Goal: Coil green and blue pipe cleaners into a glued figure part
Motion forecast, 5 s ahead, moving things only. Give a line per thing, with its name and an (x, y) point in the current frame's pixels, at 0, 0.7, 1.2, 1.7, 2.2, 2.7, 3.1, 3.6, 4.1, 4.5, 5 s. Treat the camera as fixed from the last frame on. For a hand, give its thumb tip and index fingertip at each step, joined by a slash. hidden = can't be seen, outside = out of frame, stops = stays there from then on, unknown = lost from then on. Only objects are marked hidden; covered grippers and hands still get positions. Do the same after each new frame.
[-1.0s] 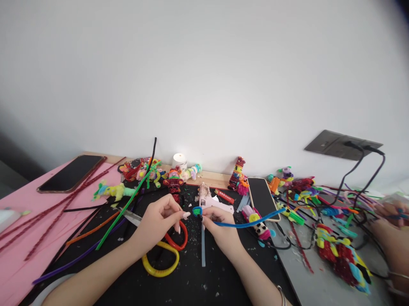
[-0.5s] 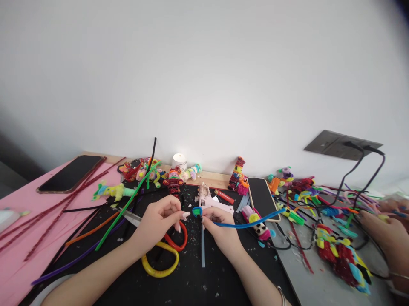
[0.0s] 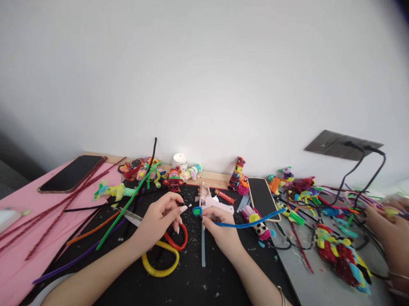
left hand: (184, 206)/(182, 204) (177, 198)/(180, 194) (181, 200)/(181, 195) (188, 214)/(189, 206) (189, 215)/(191, 211) (189, 215)/(189, 218) (190, 215)/(188, 218) (187, 215)/(191, 209) stops

